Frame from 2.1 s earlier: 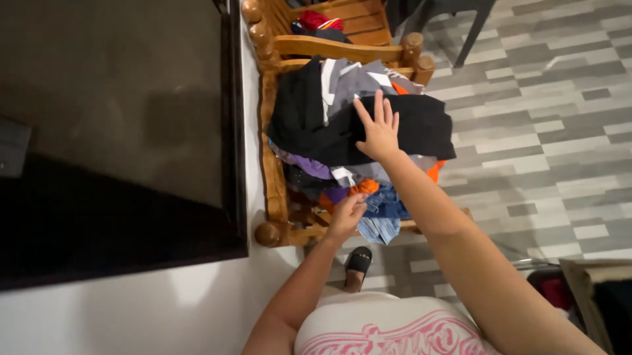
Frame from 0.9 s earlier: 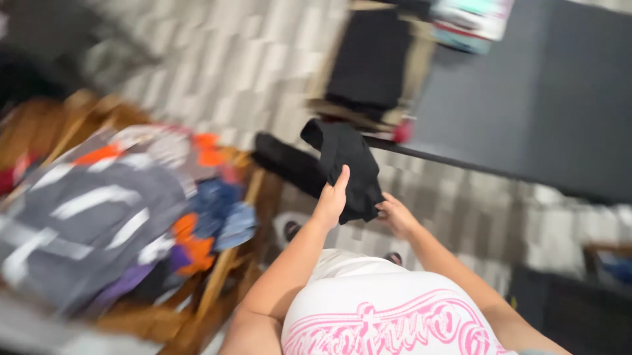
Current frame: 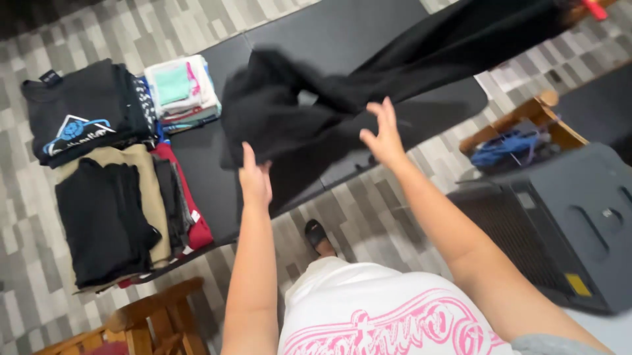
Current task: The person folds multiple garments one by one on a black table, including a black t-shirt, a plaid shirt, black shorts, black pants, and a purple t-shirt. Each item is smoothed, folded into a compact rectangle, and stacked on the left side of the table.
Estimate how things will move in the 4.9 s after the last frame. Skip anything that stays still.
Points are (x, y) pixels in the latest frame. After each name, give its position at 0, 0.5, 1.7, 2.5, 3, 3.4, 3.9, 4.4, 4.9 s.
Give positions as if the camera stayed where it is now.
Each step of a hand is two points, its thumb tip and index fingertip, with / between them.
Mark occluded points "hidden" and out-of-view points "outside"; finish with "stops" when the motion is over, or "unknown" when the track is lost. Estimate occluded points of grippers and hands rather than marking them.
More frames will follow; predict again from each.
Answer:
black pants: (321, 101) (298, 115) (319, 123) (311, 87) (305, 109) (305, 102) (302, 106) (301, 133) (298, 112)
left hand: (245, 149)/(253, 139) (238, 189)/(226, 197) (252, 142)/(252, 144) (224, 114)/(232, 122) (264, 178)/(249, 192) (232, 160)/(215, 167) (240, 188)/(223, 191) (217, 150)/(207, 165) (227, 174)/(222, 168)
right hand: (363, 133)/(370, 106) (377, 123)/(376, 100) (383, 78)/(380, 75) (411, 7)/(408, 2) (396, 87)/(398, 69) (422, 55)/(421, 49) (452, 115)/(453, 107) (402, 67)/(402, 71) (447, 56)/(452, 53)

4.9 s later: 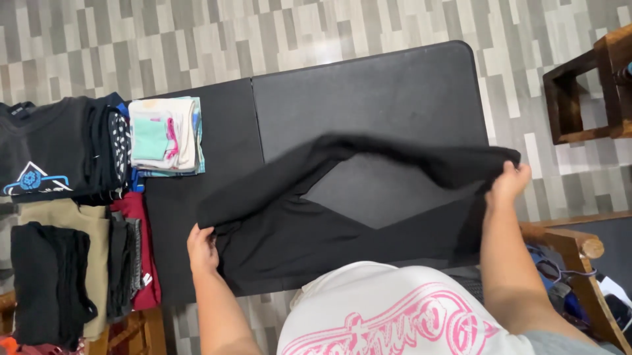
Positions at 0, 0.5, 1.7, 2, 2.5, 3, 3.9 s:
black pants: (301, 182) (303, 177) (321, 173) (326, 160) (325, 154) (329, 170) (328, 181)
left hand: (211, 225)/(208, 213) (231, 195)/(223, 198) (214, 174)/(197, 164) (228, 228)/(204, 221) (224, 240)/(212, 247) (189, 218)/(199, 205) (223, 196)/(217, 186)
right hand: (505, 156)/(514, 153) (489, 148)/(495, 143) (509, 120)/(530, 107) (505, 190)/(523, 182) (504, 195)/(515, 186) (523, 154)/(524, 148) (472, 145)/(476, 140)

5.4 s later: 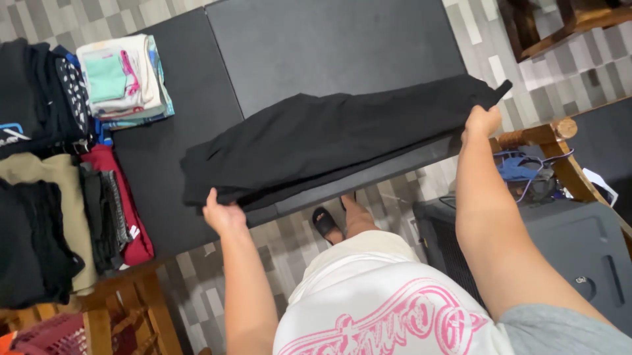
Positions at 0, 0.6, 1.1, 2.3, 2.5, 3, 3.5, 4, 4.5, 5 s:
black pants: (331, 133) (322, 144) (298, 129) (239, 159) (257, 151) (281, 123) (283, 129) (278, 114) (280, 124) (283, 127)
left hand: (212, 191)/(210, 191) (193, 178)/(198, 179) (173, 202)/(156, 200) (197, 197)/(165, 203) (212, 180)/(169, 175) (236, 157)/(232, 127) (269, 185)/(279, 160) (267, 149)/(260, 148) (260, 146)/(238, 140) (306, 152)/(273, 121)
right hand: (474, 108)/(481, 103) (487, 77)/(494, 75) (470, 82)/(481, 74) (300, 132)/(309, 101) (321, 131)/(330, 101) (373, 168)/(371, 146) (343, 142)/(312, 140) (321, 127)/(323, 111) (327, 115)/(329, 96) (289, 115)/(286, 89)

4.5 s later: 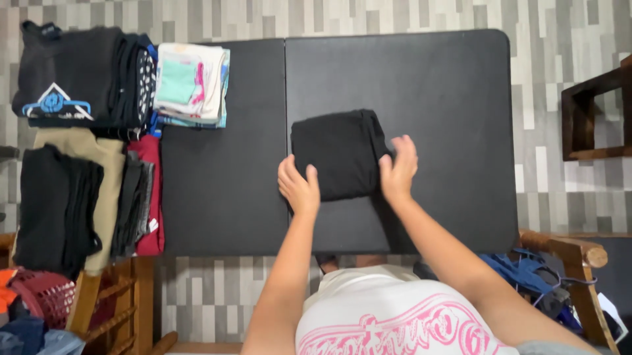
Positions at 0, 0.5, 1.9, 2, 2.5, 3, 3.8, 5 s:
black pants: (338, 155) (337, 157) outside (0, 236) outside stops
left hand: (312, 169)/(293, 156) (352, 188)/(331, 148) (97, 177)/(43, 162) (144, 174)/(115, 154) (201, 194)/(149, 182) (121, 208)/(82, 209) (138, 231)/(118, 235) (106, 321)/(85, 349)
right hand: (385, 160)/(394, 143) (346, 146)/(351, 121) (133, 170)/(136, 154) (155, 168)/(164, 150) (150, 178)/(125, 156) (151, 209)/(124, 192) (167, 243)/(135, 232) (80, 259)/(65, 249)

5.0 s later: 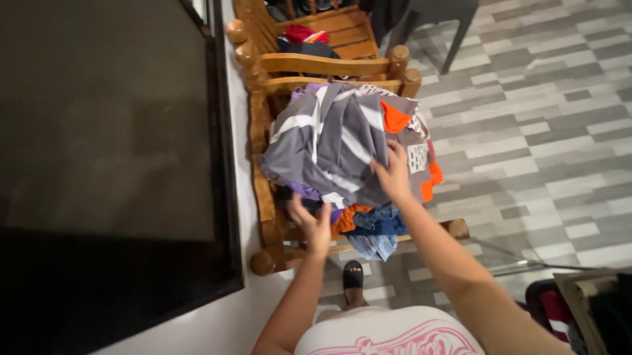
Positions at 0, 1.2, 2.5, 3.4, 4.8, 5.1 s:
purple t-shirt: (304, 190) (322, 142) outside outside outside outside
gray garment with white stripes: (331, 140) (451, 183) outside outside outside outside
left hand: (328, 205)/(295, 193) (325, 173)/(313, 168) outside outside outside outside
right hand: (375, 163)/(381, 148) (453, 179)/(472, 157) outside outside outside outside

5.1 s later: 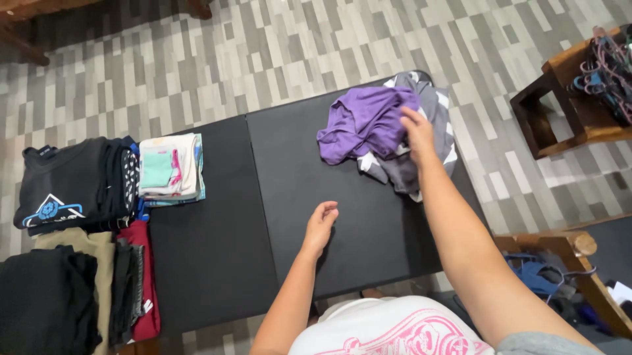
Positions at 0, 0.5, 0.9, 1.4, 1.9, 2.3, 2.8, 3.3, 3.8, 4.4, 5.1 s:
purple t-shirt: (365, 123) (310, 206) (282, 207) (289, 211) (298, 209) (265, 116) (302, 177) (300, 173) (304, 183) (292, 173) (286, 184)
left hand: (336, 210)/(336, 203) (275, 204)/(278, 199) (197, 247)/(202, 237) (232, 262)/(204, 248) (196, 243)/(200, 243) (91, 209)/(94, 203) (238, 272)/(235, 266) (244, 268)/(237, 262) (232, 278)/(228, 278) (175, 226)/(170, 228) (199, 297)/(193, 298)
right hand: (400, 120)/(401, 108) (327, 244)/(313, 230) (343, 198)/(345, 198) (379, 208)/(382, 198) (369, 174)/(371, 176) (444, 89)/(439, 89) (409, 189)/(410, 185) (364, 172)/(373, 164) (426, 240)/(428, 239) (422, 156)/(430, 156) (428, 201)/(433, 205)

